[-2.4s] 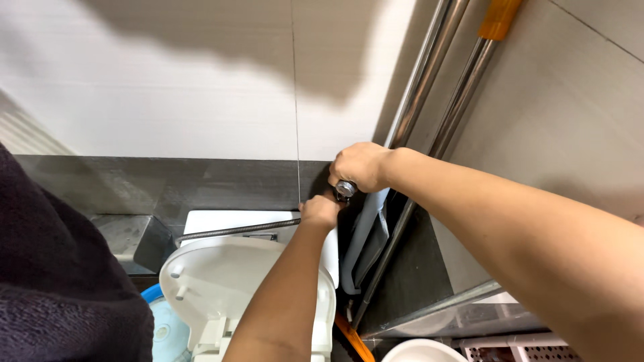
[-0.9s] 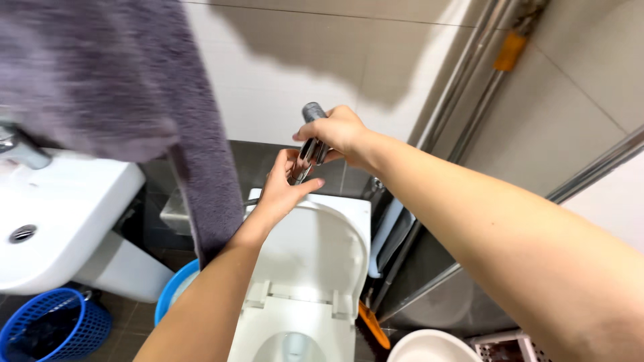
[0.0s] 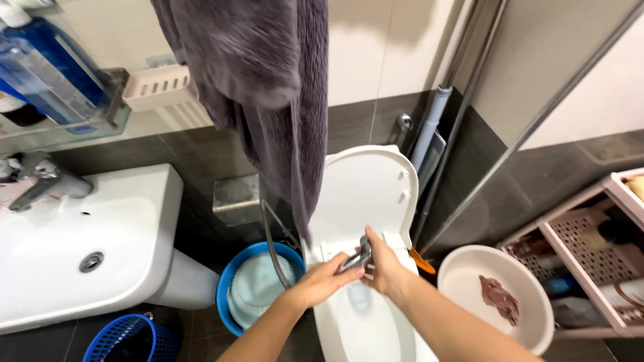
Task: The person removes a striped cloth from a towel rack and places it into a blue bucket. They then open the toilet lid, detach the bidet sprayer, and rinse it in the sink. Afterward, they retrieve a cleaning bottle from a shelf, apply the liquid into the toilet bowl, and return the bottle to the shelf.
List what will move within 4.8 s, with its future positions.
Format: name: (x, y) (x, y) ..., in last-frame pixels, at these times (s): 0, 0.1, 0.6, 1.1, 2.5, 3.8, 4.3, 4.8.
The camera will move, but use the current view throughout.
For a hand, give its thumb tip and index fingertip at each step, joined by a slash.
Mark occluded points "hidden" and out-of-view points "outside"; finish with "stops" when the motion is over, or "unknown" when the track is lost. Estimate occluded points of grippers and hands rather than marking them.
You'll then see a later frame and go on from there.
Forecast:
chrome bidet sprayer: (354, 261) (357, 285) (350, 303) (332, 284) outside outside outside outside
left hand: (362, 273)/(353, 268) (363, 292)/(354, 293) (351, 312)/(345, 323) (330, 291)/(332, 305) outside outside outside outside
right hand: (369, 227)/(356, 248) (372, 252)/(356, 274) (366, 286)/(353, 298) (339, 281)/(333, 287) outside/(366, 359) outside outside outside

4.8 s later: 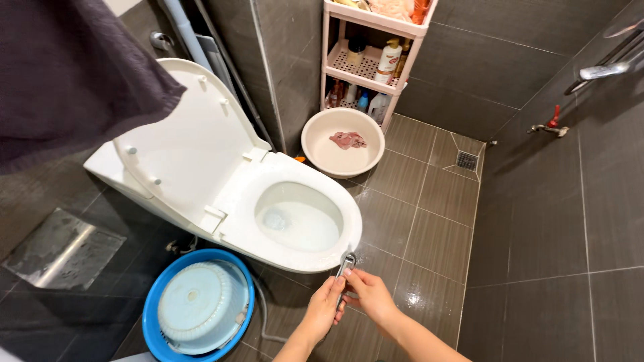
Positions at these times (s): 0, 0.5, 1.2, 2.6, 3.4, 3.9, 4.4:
chrome bidet sprayer: (344, 268) (271, 266) outside outside outside hidden hidden
left hand: (340, 278)/(348, 293) (273, 273)/(289, 275) outside outside (169, 217)/(140, 206) (364, 141)/(317, 139) (406, 63)/(398, 75)
right hand: (349, 270)/(338, 278) (279, 269)/(276, 264) (67, 347)/(71, 327) outside (212, 202)/(210, 200) (472, 115)/(454, 116) (546, 44)/(527, 47)

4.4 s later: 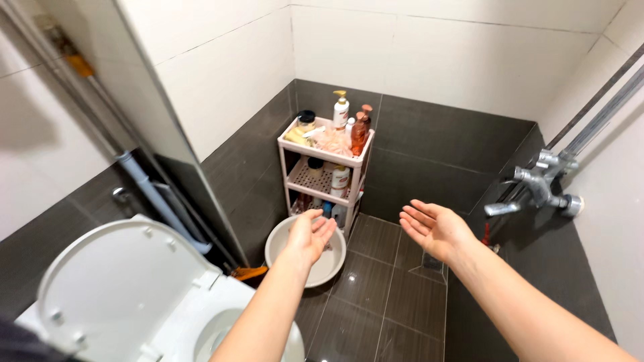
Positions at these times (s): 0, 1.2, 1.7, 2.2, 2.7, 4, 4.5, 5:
left hand: (319, 211)/(320, 213) (306, 113)/(309, 117) (303, 113)/(304, 115) (308, 97)/(310, 95) (315, 103)/(318, 100) (307, 163)/(301, 152) (306, 168)/(303, 158) (325, 158)/(326, 157)
right hand: (423, 203)/(412, 203) (391, 98)/(385, 101) (378, 88)/(372, 92) (369, 95)/(366, 97) (355, 112)/(353, 114) (326, 172)/(322, 165) (319, 174)/(316, 168) (335, 180)/(331, 175)

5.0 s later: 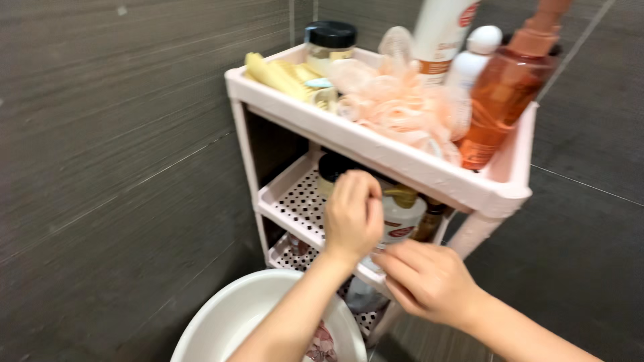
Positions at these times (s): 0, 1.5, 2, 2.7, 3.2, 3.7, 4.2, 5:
amber bottle with gold pump: (430, 223) (471, 220) (607, 289) hidden hidden hidden hidden hidden
left hand: (370, 196)/(373, 193) (458, 240)/(434, 224) (561, 326)/(505, 263) unknown
right hand: (391, 278)/(381, 258) (470, 219)/(475, 191) (622, 250)/(614, 215) unknown

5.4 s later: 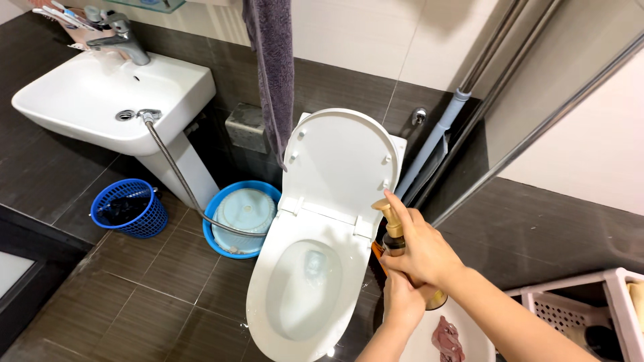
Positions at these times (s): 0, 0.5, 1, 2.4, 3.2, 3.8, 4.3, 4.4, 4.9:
amber bottle with gold pump: (413, 267) (395, 250) (346, 225) (405, 327) (444, 286) (465, 157) (456, 140) (456, 139) (534, 247)
left hand: (441, 281)/(412, 251) (423, 258)/(384, 234) (370, 229)/(335, 211) (428, 321)/(384, 306) (475, 293)/(431, 263) (492, 166)/(451, 145) (481, 148)/(442, 128) (483, 148)/(448, 127) (545, 278)/(524, 226)
right hand: (385, 262)/(386, 187) (371, 230)/(376, 176) (319, 207)/(318, 161) (371, 322)/(347, 274) (411, 280)/(412, 201) (440, 135)/(450, 79) (434, 115)/(447, 69) (433, 118)/(449, 69) (546, 207)/(543, 209)

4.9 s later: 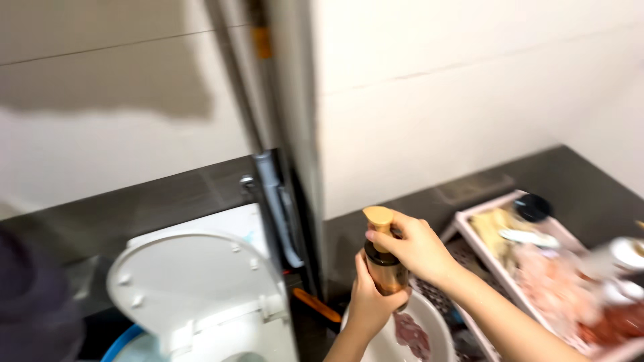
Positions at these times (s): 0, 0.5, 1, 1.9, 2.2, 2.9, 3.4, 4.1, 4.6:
amber bottle with gold pump: (387, 269) outside outside hidden hidden hidden hidden hidden hidden
white cleaner bottle with red cap: hidden hidden hidden hidden hidden (490, 345) (492, 349) outside outside
left hand: (411, 291)/(375, 247) outside outside (498, 341)/(486, 333) (489, 344)/(479, 338) (471, 355)/(465, 335) (482, 360)/(474, 336) outside (533, 360)/(547, 351)
right hand: (371, 235)/(374, 231) outside outside (532, 332)/(529, 325) (522, 333)/(519, 327) (485, 336)/(498, 334) (500, 351)/(516, 357) outside outside

